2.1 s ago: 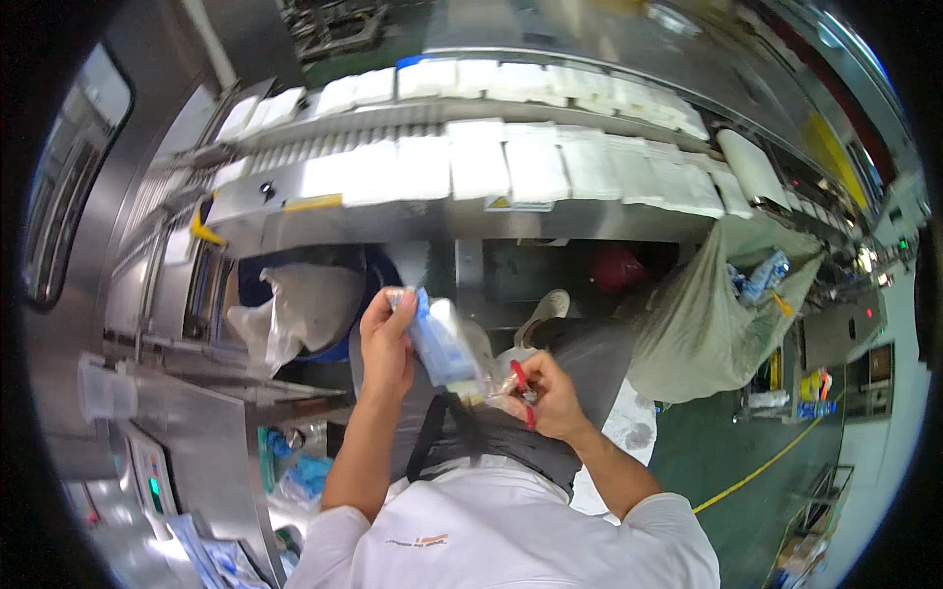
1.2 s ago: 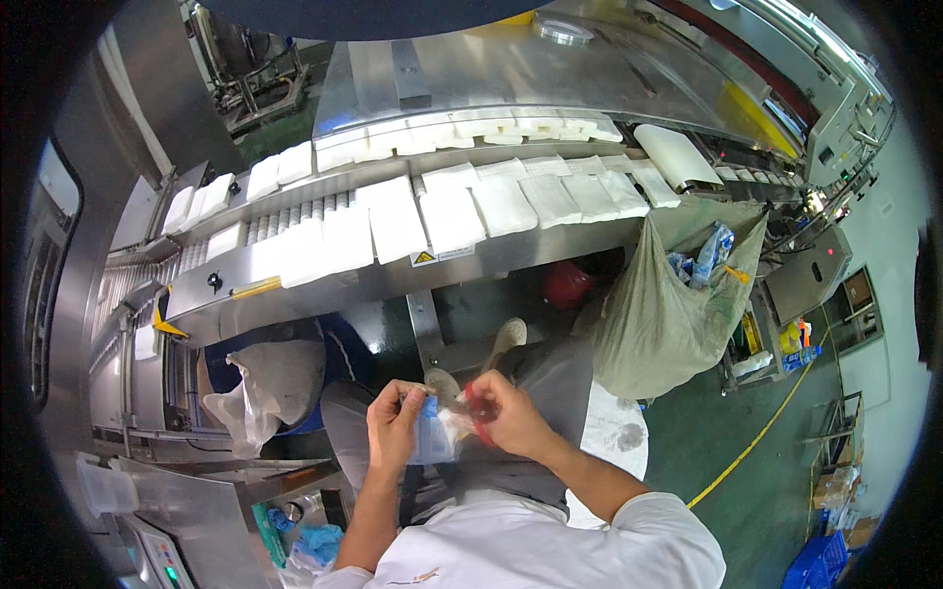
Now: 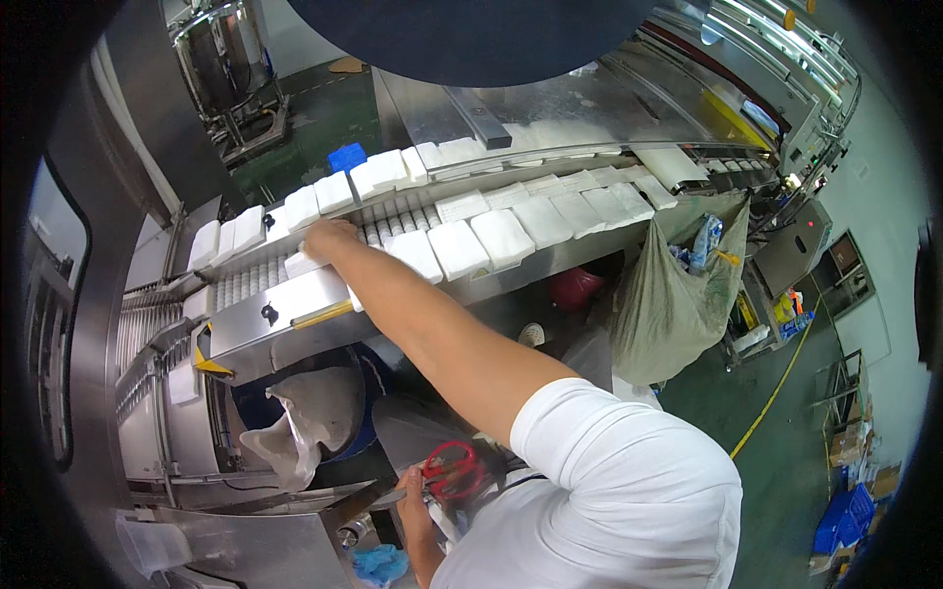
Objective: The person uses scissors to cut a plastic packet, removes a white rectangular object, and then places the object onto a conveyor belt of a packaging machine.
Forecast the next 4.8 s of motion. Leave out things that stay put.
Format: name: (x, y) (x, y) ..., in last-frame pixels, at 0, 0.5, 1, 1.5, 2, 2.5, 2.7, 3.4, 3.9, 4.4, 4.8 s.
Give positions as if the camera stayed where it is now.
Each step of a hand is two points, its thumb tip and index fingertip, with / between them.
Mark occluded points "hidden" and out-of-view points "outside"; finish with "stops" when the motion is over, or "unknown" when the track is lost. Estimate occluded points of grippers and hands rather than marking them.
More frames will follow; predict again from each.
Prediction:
red-handled scissors: (430, 480) (439, 480) (453, 470) (509, 434) (500, 444) (487, 442) (478, 442) (471, 437) (509, 389) (543, 402) (581, 393)
blue and white plastic packet: (443, 518) (444, 521) (452, 510) (484, 478) (479, 480) (471, 478) (463, 485) (469, 480) (520, 439) (534, 442) (550, 432)
white stack of folded wipes: (306, 261) (337, 202) (522, 193) (527, 400) (519, 387) (515, 382) (501, 213) (531, 138) hidden hidden hidden
left hand: (413, 469)/(433, 467) (417, 470)/(437, 468) (440, 456)/(455, 456) (491, 423)/(500, 405) (494, 420)/(499, 391) (479, 418)/(490, 399) (463, 417)/(477, 402) (452, 414)/(460, 399) (498, 366)/(508, 368) (546, 376)/(558, 385) (565, 377)/(560, 372)
right hand: (314, 249)/(325, 243) (338, 189)/(350, 195) (533, 183)/(533, 177) (540, 384)/(519, 359) (530, 375)/(514, 346) (532, 374)/(515, 356) (514, 219)/(509, 212) (506, 160)/(514, 152) (539, 414)/(535, 385) (554, 418)/(569, 379) (572, 415)/(579, 384)

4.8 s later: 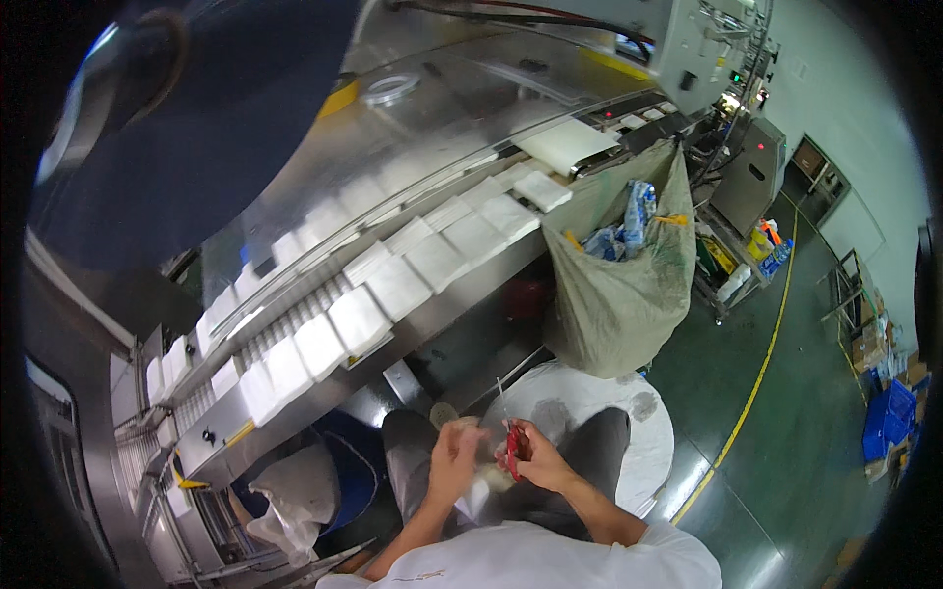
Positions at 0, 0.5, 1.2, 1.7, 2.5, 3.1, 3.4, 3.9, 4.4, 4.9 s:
red-handled scissors: (511, 436) (655, 382) (812, 372) (835, 314) (872, 295) (865, 231) (857, 210) (824, 180) (804, 155) (784, 134)
blue and white plastic packet: (477, 489) (627, 395) (785, 385) (812, 321) (854, 280) (849, 231) (838, 213) (818, 180) (788, 145) (776, 126)
white stack of folded wipes: hidden hidden hidden hidden (861, 291) (857, 226) (843, 210) (816, 173) (784, 137) (764, 117)
left hand: (478, 432)/(477, 425) (628, 321)/(618, 334) (801, 328)/(784, 343) (812, 291)/(810, 306) (852, 263)/(850, 270) (856, 216)/(854, 226) (841, 203)/(839, 208) (815, 168)/(813, 174) (782, 133)/(782, 139) (766, 116)/(765, 120)
right hand: (506, 461)/(508, 427) (644, 393)/(657, 365) (798, 380)/(810, 360) (829, 323)/(834, 311) (866, 297)/(872, 293) (861, 232)/(865, 230) (853, 208)/(854, 207) (823, 177)/(819, 171) (793, 138)/(789, 138) (771, 106)/(769, 106)

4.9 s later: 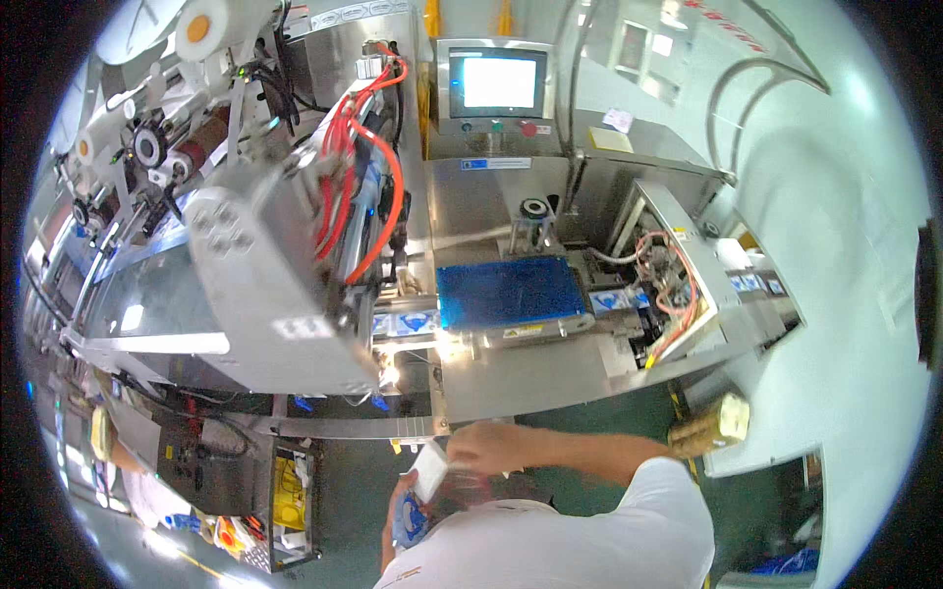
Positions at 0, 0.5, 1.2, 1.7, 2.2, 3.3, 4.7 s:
red-handled scissors: (419, 550) (473, 468) (468, 470) (413, 541) outside (118, 544) (72, 411)
blue and white plastic packet: (410, 518) (450, 515) (449, 510) outside outside hidden (68, 429)
white stack of folded wipes: (429, 470) (446, 464) (439, 464) (378, 541) outside hidden (70, 407)
left hand: (413, 474)/(429, 478) (442, 456)/(455, 458) (435, 434)/(447, 433) (371, 561)/(380, 546) outside unknown
right hand: (456, 475)/(455, 465) (505, 118)/(510, 90) (505, 120)/(518, 100) (419, 499)/(416, 506) outside unknown

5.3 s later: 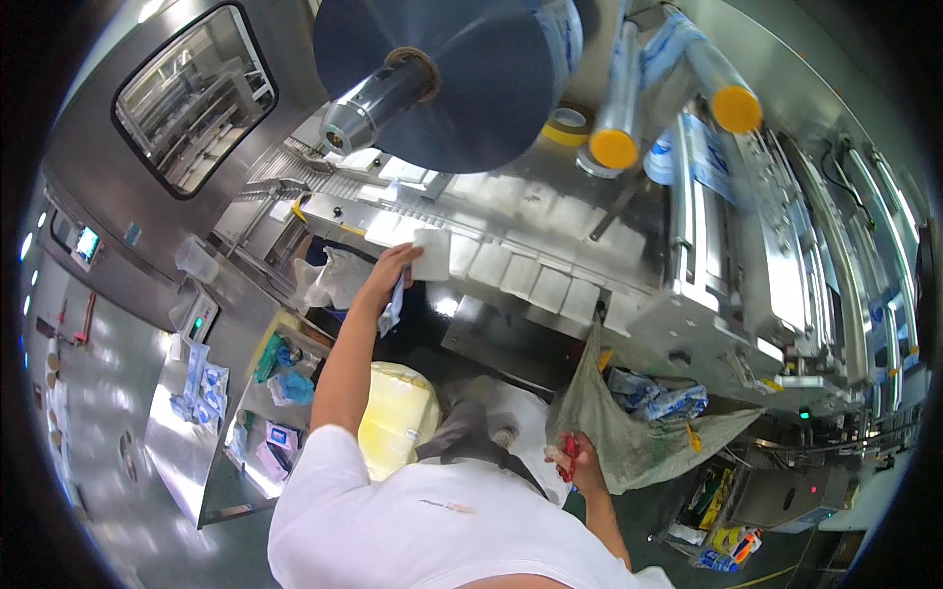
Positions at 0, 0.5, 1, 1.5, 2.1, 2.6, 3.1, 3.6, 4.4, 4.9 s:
red-handled scissors: (570, 452) (556, 434) (497, 405) (454, 413) (431, 360) (489, 376) (659, 413) (556, 391) (363, 331) (367, 317)
blue and white plastic packet: (392, 305) (399, 226) (408, 200) (476, 184) (406, 225) (500, 344) (682, 400) hidden hidden hidden
white stack of folded wipes: (430, 255) (429, 207) (463, 190) (493, 176) hidden hidden hidden hidden hidden hidden
blue and white plastic packet with whale print: hidden hidden hidden hidden hidden hidden hidden (220, 396) (239, 327) (339, 318)
left hand: (417, 250)/(419, 252) (430, 201)/(433, 201) (451, 176)/(459, 173) (496, 169)/(492, 172) (425, 182)/(426, 191) (411, 292)/(414, 281) (364, 316)/(364, 309) (233, 350)/(215, 355) (246, 329)/(228, 316) (334, 337)/(335, 299)
right hand: (550, 454)/(559, 438) (538, 434)/(550, 424) (483, 416)/(491, 400) (438, 414)/(451, 407) (423, 360)/(427, 351) (478, 360)/(499, 362) (659, 394)/(664, 389) (512, 340)/(533, 343) (356, 333)/(362, 319) (352, 325)/(363, 312)

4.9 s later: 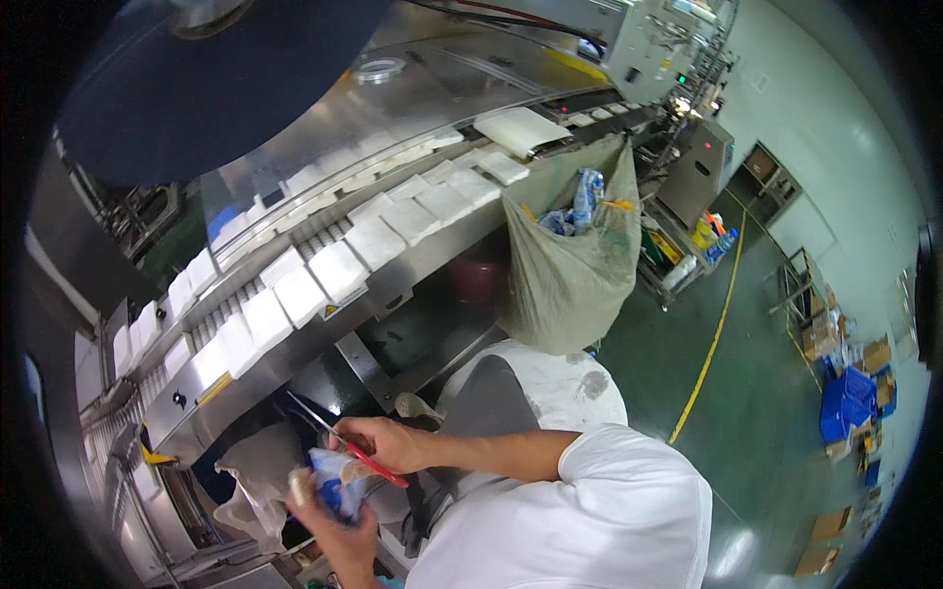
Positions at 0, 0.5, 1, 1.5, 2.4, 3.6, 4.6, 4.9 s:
red-handled scissors: (351, 446) (423, 394) (454, 358) (458, 406) (487, 390) (442, 433) (443, 381) (431, 389)
blue and white plastic packet with whale print: (337, 484) (394, 423) (393, 392) (337, 405) (349, 402) (339, 421) (397, 409) (399, 414)
left hand: (356, 512)/(300, 479) (389, 460)/(383, 420) (400, 445)/(340, 415) (379, 415)/(361, 405) (383, 424)/(369, 414) (289, 405)/(296, 401) (384, 374)/(381, 380) (380, 381)/(380, 389)
right hand: (352, 473)/(340, 447) (404, 424)/(403, 391) (430, 386)/(430, 355) (451, 429)/(438, 403) (466, 412)/(459, 386) (437, 443)/(431, 423) (418, 397)/(418, 362) (420, 399)/(419, 373)

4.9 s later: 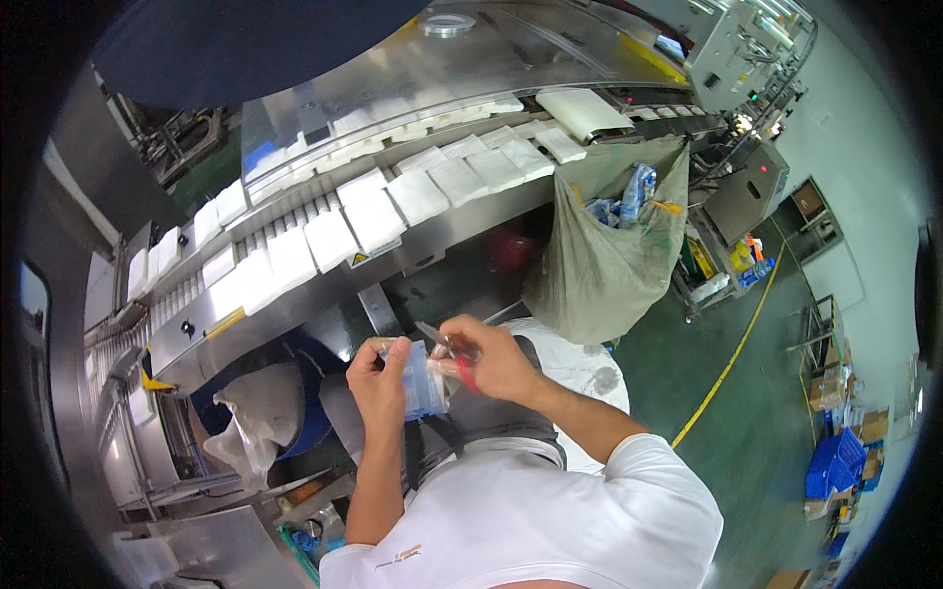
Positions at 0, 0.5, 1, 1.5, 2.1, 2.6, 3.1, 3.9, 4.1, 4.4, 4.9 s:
red-handled scissors: (455, 358) (466, 355) (531, 307) (497, 348) (468, 390) (654, 205) (518, 304) (462, 322) (464, 328) (464, 343) (491, 340)
blue and white plastic packet with whale print: (418, 380) (417, 383) (398, 407) (412, 421) (443, 386) (644, 185) hidden hidden hidden hidden hidden
white stack of folded wipes: hidden (445, 375) (457, 327) (437, 359) (424, 321) (436, 355) (453, 329) (407, 362) (409, 350) (412, 370) (263, 243)
left hand: (403, 341)/(402, 350) (401, 347)/(401, 352) (376, 358)/(375, 350) (422, 373)/(421, 354) (410, 342)/(404, 333) (419, 372)/(413, 361) (430, 360)/(432, 349) (402, 370)/(396, 351) (405, 363)/(394, 347) (406, 382)/(395, 359) (254, 250)/(255, 249)
right hand: (442, 367)/(445, 340) (446, 377)/(453, 342) (496, 328)/(511, 296) (460, 375)/(474, 321) (459, 404)/(464, 368) (649, 199)/(663, 196) (519, 302)/(493, 300) (435, 362)/(439, 305) (432, 361)/(446, 314) (432, 374)/(441, 324) (471, 364)/(477, 333)

